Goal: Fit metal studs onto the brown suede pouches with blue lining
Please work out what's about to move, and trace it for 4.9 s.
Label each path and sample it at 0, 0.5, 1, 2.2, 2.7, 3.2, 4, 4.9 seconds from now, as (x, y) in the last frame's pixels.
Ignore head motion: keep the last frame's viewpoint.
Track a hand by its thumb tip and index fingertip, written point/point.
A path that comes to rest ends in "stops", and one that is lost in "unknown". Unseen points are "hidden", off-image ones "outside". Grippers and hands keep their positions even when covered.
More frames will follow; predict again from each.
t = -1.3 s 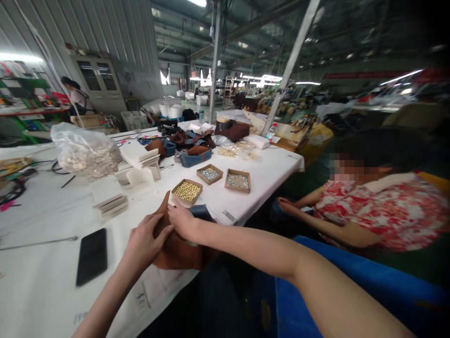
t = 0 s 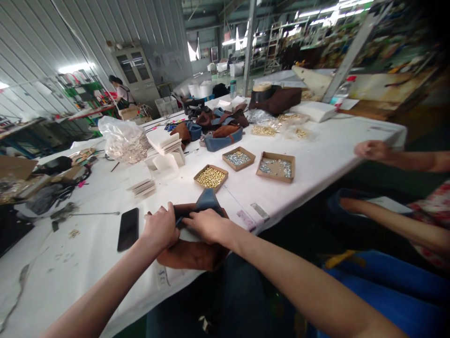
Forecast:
brown suede pouch with blue lining: (193, 238) (190, 240) (183, 244) (192, 238) (191, 241) (183, 241) (186, 246) (186, 245)
left hand: (175, 226)/(170, 208) (171, 226)/(174, 225) (173, 223)/(175, 216) (181, 232)/(177, 235) (181, 234)/(178, 236) (167, 242)/(166, 242) (166, 244)/(163, 244) (160, 247)/(164, 245)
right hand: (202, 237)/(186, 223) (197, 233)/(193, 233) (201, 223)/(196, 223) (269, 166)/(268, 167) (265, 161)/(263, 159) (192, 229)/(186, 234) (183, 242)/(175, 246) (178, 241)/(172, 243)

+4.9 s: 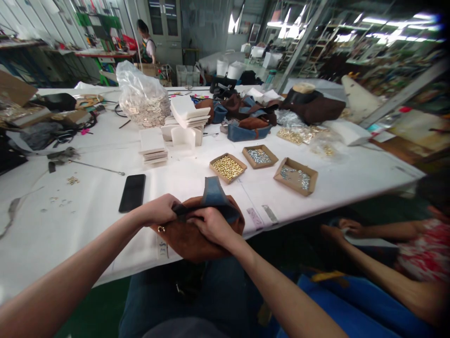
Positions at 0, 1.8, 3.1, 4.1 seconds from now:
brown suede pouch with blue lining: (200, 226) (205, 235) (208, 233) (205, 236)
left hand: (173, 222)/(176, 221) (185, 226)/(189, 227) (185, 223)/(181, 222) (181, 230)/(183, 227)
right hand: (191, 220)/(183, 220) (199, 222)/(193, 215) (196, 226)/(190, 222) (193, 229)/(193, 233)

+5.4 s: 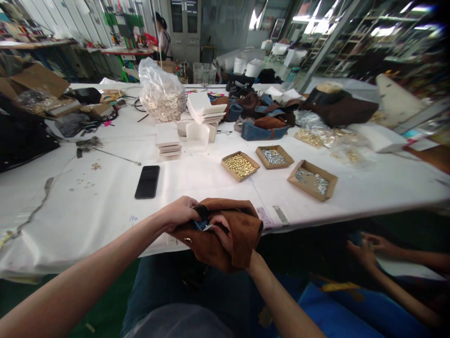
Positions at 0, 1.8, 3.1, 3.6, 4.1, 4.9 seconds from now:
brown suede pouch with blue lining: (219, 235) (204, 249) (201, 258) (192, 260) (186, 259) (180, 258)
left hand: (200, 222)/(201, 219) (190, 232)/(196, 232) (181, 234)/(184, 234) (168, 243)/(180, 236) (165, 244)/(176, 236) (164, 244)/(175, 237)
right hand: (212, 224)/(209, 227) (201, 239)/(198, 243) unknown

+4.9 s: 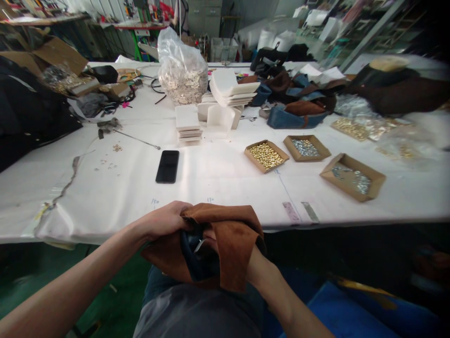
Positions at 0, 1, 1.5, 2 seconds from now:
brown suede pouch with blue lining: (205, 246) (218, 241) (219, 225) (214, 220)
left hand: (192, 232)/(202, 226) (190, 225)/(200, 216) (194, 207)/(202, 197) (196, 200)/(198, 195)

